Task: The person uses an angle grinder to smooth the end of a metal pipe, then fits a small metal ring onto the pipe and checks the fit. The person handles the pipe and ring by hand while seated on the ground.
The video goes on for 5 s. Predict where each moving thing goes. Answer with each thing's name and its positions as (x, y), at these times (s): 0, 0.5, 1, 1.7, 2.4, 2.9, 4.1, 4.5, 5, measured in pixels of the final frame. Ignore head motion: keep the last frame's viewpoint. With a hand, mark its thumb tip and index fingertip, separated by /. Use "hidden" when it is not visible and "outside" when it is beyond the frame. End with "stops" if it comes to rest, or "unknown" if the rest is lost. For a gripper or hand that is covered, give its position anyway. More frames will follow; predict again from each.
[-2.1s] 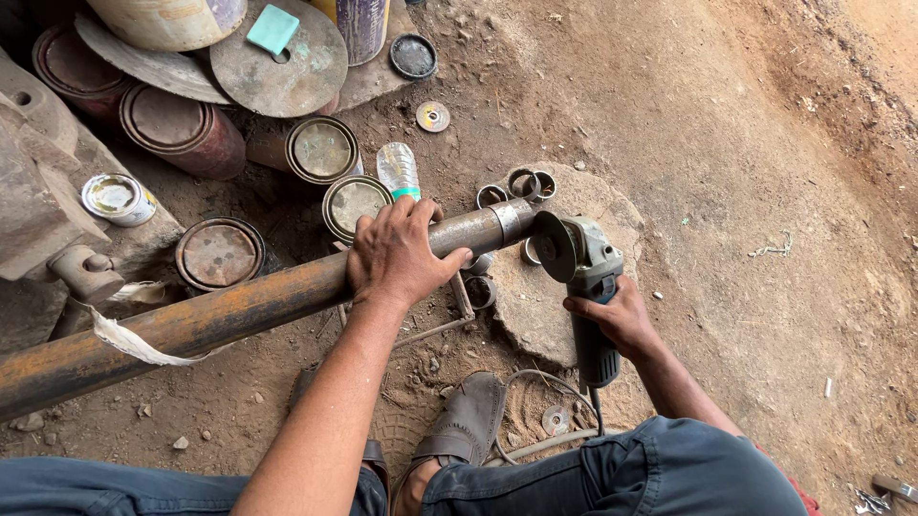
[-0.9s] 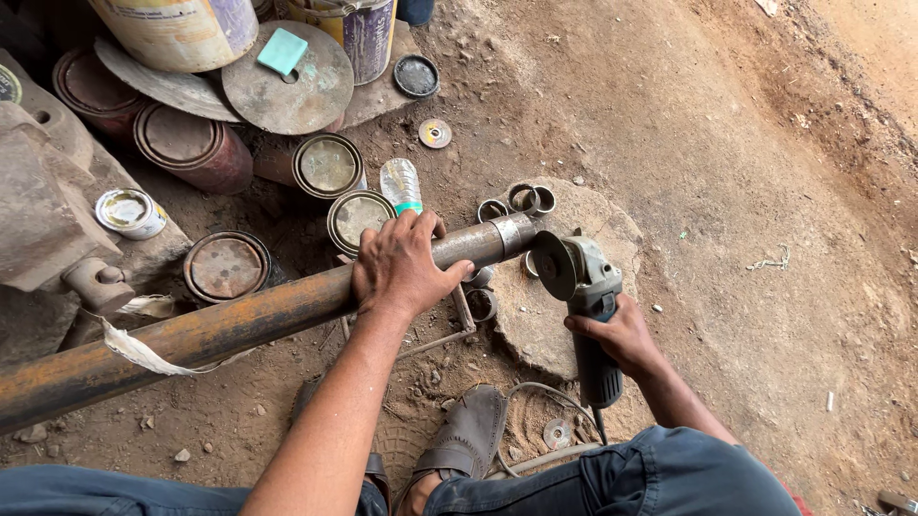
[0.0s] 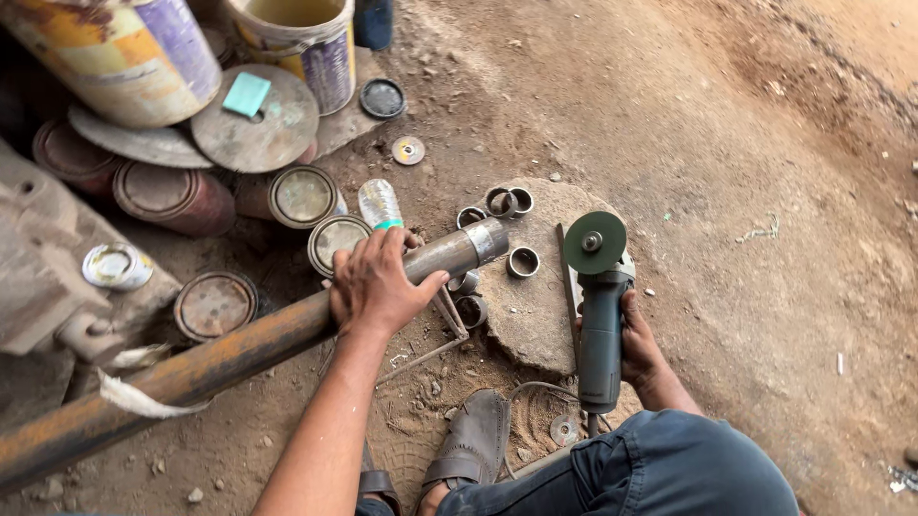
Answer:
angle grinder: (601, 305) (579, 316) (573, 297) (575, 302) (672, 303) (683, 331) stops
long rusty metal pipe: (258, 344) (259, 350) (233, 360) (234, 355) (271, 335) (355, 307) (373, 300) (388, 290) (397, 286)
left hand: (445, 280)/(412, 247) (444, 283)/(413, 253) (446, 286)/(412, 255) (445, 284)/(414, 254) (445, 278)/(415, 258) (483, 286)/(460, 230) (503, 266)/(485, 217) stops
right hand: (634, 291)/(583, 302) (564, 321)/(574, 303) (552, 311)/(564, 289) (556, 318)/(569, 293) (690, 310)/(646, 298) (678, 326)/(662, 335) (662, 332)/(680, 343) stops

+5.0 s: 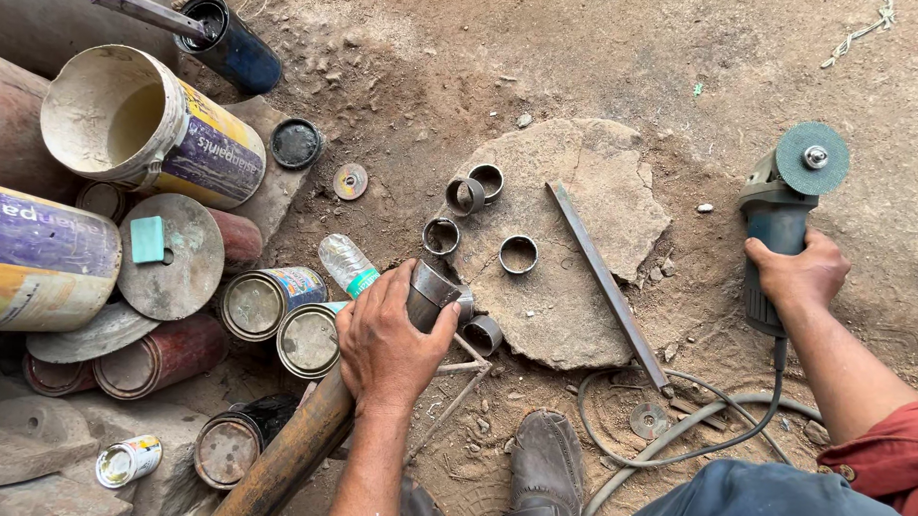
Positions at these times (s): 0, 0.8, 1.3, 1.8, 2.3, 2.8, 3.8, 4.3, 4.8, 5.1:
angle grinder: (780, 229) (777, 227) (778, 226) (780, 225) (780, 224) (780, 221) (782, 224) (766, 313) (691, 369) (691, 369)
long rusty metal pipe: (324, 413) (321, 410) (320, 411) (321, 410) (320, 411) (316, 407) (321, 411) (260, 489) stops
left hand: (455, 308)/(410, 262) (453, 308)/(410, 262) (454, 309)/(410, 262) (455, 312)/(403, 259) (458, 316)/(408, 265) (453, 309)/(406, 262) (455, 310)/(400, 280) outside outside outside
right hand: (750, 243)/(785, 249) (747, 243)/(780, 243) (746, 243)/(780, 245) (748, 243)/(781, 244) (749, 242)/(783, 244) (748, 240)/(783, 244) (748, 238)/(785, 235) (762, 314)/(827, 283) (547, 325)/(547, 306) (532, 313)/(538, 302)

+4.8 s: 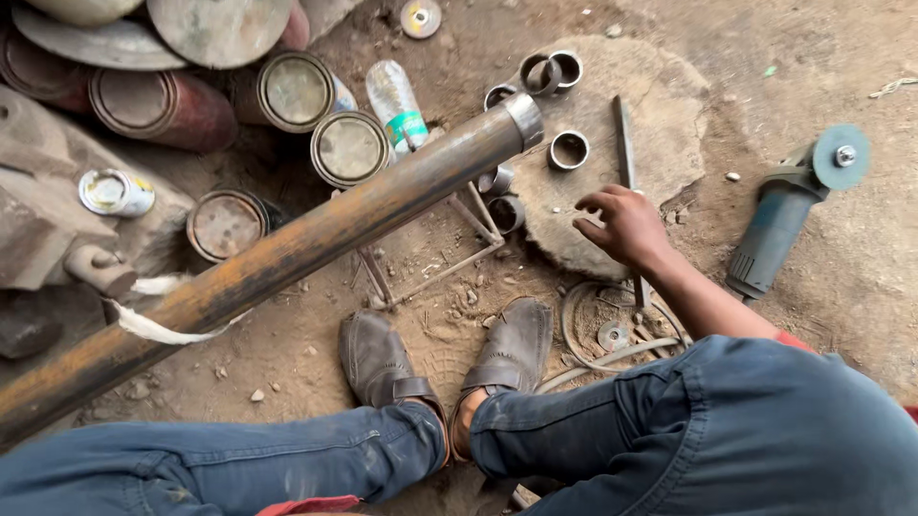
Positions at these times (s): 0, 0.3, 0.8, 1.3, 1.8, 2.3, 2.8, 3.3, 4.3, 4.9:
long rusty metal pipe: (280, 255) (280, 255) (280, 255) (280, 255) (236, 297) stops
small white chalk piece: (555, 209) (567, 206) hidden hidden hidden (529, 115) (509, 109) (494, 117) stops
left hand: (687, 381)/(652, 339) (660, 361)/(633, 325) (621, 343)/(607, 309) (479, 252)/(446, 179) (317, 278)/(302, 222) (301, 263)/(300, 225) (304, 264)/(303, 224) (308, 271)/(303, 223) (313, 273)/(304, 225) (322, 283)/(305, 221)
right hand: (575, 223)/(579, 207) (563, 209)/(570, 203) (562, 204)/(564, 197) (527, 140)/(517, 133) (498, 115)/(498, 114) (507, 109)/(503, 110) (500, 113)/(500, 114) stops

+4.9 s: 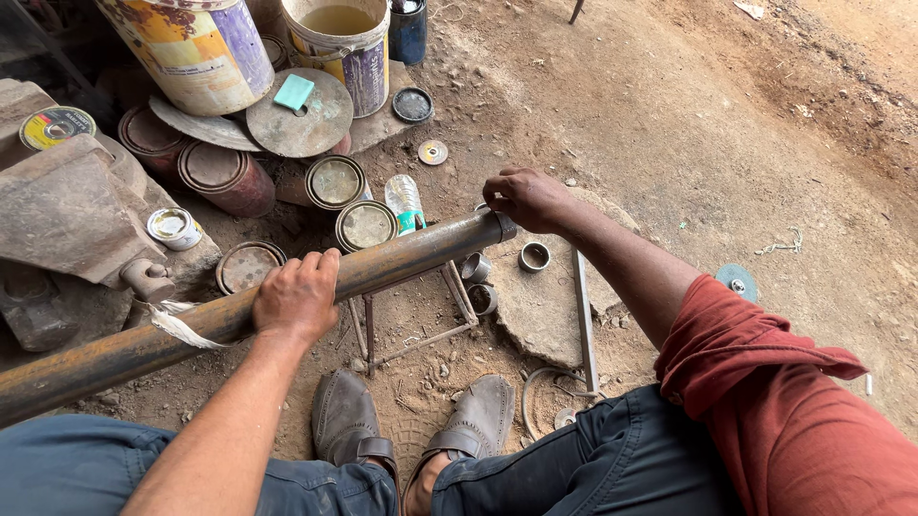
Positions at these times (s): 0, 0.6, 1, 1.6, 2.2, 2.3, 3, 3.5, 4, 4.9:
long rusty metal pipe: (255, 307) (252, 305) (140, 357) (61, 388) (65, 392) (67, 389) (72, 386) (75, 388) (73, 385) (62, 391)
left hand: (327, 306)/(329, 252) (330, 312)/(332, 275) (341, 306)/(336, 279) (354, 305)/(354, 271) stops
right hand: (490, 202)/(490, 200) (495, 207)/(494, 205) (508, 207)/(513, 208) (505, 197)/(504, 197) (513, 199)/(513, 197) (514, 198)/(515, 197) (512, 198)/(513, 198) (510, 198)/(512, 198) (519, 201)/(518, 199) (507, 196)/(508, 194)

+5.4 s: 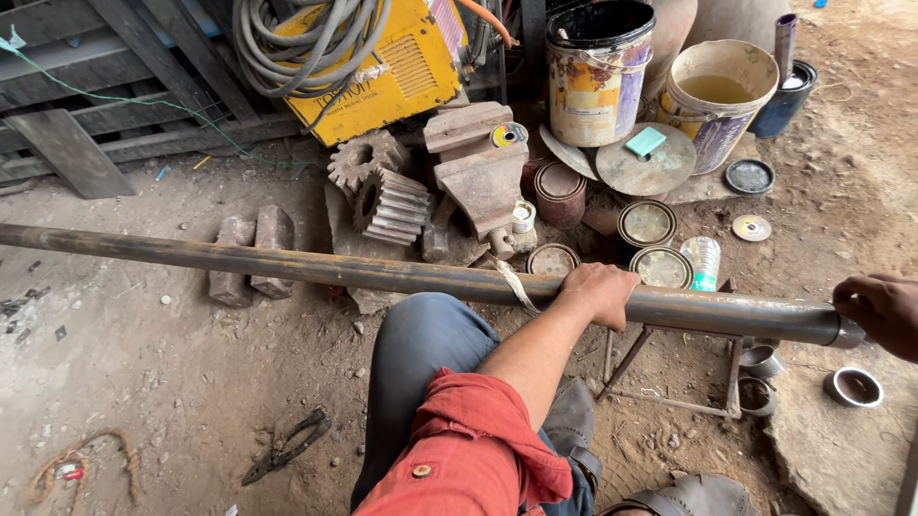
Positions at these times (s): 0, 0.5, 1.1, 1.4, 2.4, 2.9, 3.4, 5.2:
long rusty metal pipe: (423, 278) (458, 283) (497, 292) (496, 290) (494, 291) (499, 288) (498, 290) (414, 272)
left hand: (613, 323)/(623, 296) (604, 318)/(609, 297) (594, 317)/(611, 293) (591, 309)/(602, 295) (595, 310)/(610, 291) (599, 317)/(608, 296) (606, 329)/(618, 289) (129, 461)/(12, 461)
right hand: (833, 302)/(832, 302) (826, 307)/(828, 312) (820, 316)/(822, 314) stops

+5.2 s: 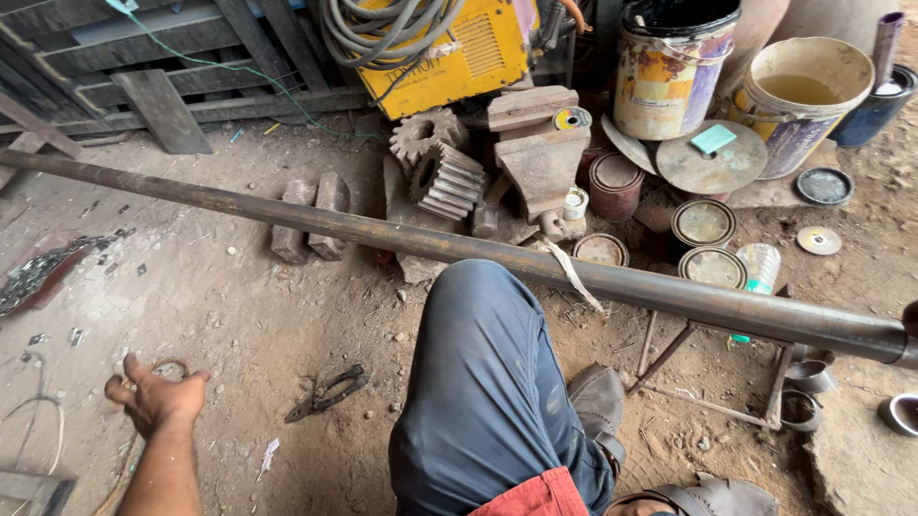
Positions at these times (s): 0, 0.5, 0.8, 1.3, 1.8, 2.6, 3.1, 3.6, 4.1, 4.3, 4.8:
long rusty metal pipe: (466, 251) (466, 251) (466, 251) (466, 251) (466, 251) (534, 280) (552, 282) stops
left hand: (206, 379)/(116, 361) (224, 366)/(141, 340) (222, 377)/(140, 353) (234, 343)/(149, 320) (381, 29)/outside (730, 395)/(770, 316) (660, 310)/(699, 285) (666, 303)/(699, 286) (657, 314)/(693, 289) (656, 314)/(687, 291) (638, 302)/(659, 286)

